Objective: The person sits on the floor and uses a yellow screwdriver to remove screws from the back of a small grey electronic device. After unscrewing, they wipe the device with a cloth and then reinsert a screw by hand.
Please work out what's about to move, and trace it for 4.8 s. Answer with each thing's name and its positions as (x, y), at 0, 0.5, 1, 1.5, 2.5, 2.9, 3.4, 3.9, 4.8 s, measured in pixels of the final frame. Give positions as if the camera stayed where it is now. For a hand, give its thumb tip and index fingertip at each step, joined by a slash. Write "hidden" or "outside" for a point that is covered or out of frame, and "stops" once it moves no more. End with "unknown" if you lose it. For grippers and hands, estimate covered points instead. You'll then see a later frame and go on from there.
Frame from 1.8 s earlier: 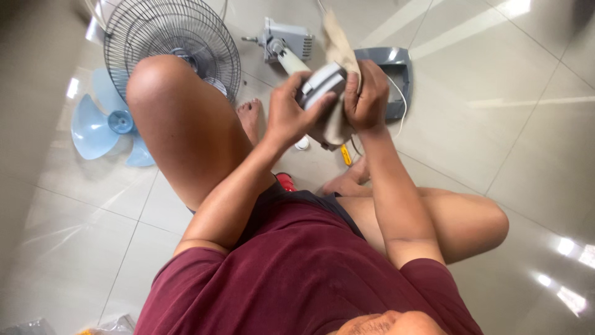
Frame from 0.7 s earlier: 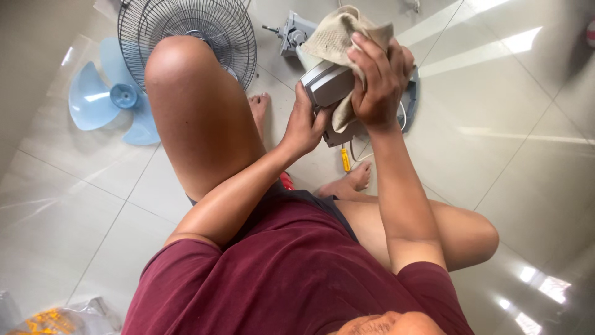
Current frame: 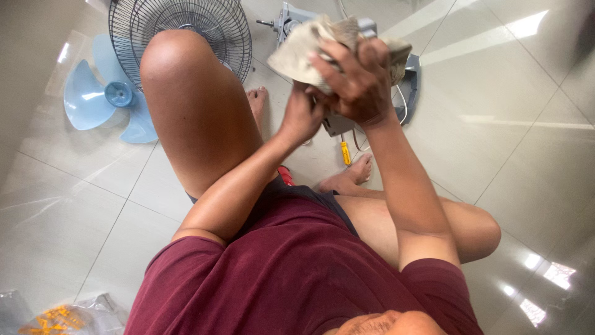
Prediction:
grey fan base unit: (342, 88) (332, 66) (337, 60) (349, 37) (343, 34) (343, 56) (337, 45) (347, 67) (351, 76)
beige cloth: (316, 51) (374, 59) (362, 52) (380, 72) (379, 55) (340, 11) (351, 63) (480, 117) (406, 164)
left hand: (324, 95)/(317, 75) (324, 83)/(314, 66) (322, 64)/(308, 40) (323, 58)/(310, 41) (321, 60)/(308, 41) (321, 68)/(312, 54) (314, 60)/(303, 39) (312, 59)/(302, 42) (317, 57)/(307, 40)
right hand: (311, 88)/(316, 56) (346, 86)/(350, 60) (359, 84)/(355, 60) (327, 82)/(340, 71) (341, 78)/(342, 64) (334, 52)/(329, 10) (350, 93)/(345, 75) (484, 116)/(502, 109) (333, 153)/(336, 151)

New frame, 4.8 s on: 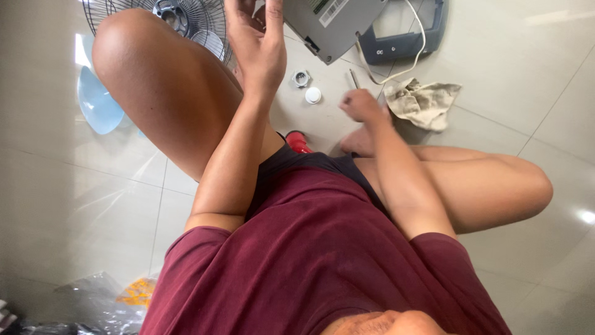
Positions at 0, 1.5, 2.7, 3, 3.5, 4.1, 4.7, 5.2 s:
grey fan base unit: (327, 13) outside outside outside outside outside outside outside
small metal screw: hidden hidden (309, 12) (299, 6) stops
left hand: outside outside (297, 14)/outside (300, 16)/outside (305, 24)/outside (309, 25)/outside stops
right hand: (341, 106)/(344, 102) (313, 75)/(312, 75) (311, 14)/(313, 5) (303, 9)/outside (302, 17)/(299, 5) (301, 16)/(303, 6) (303, 15)/(304, 4) (306, 18)/(300, 5)

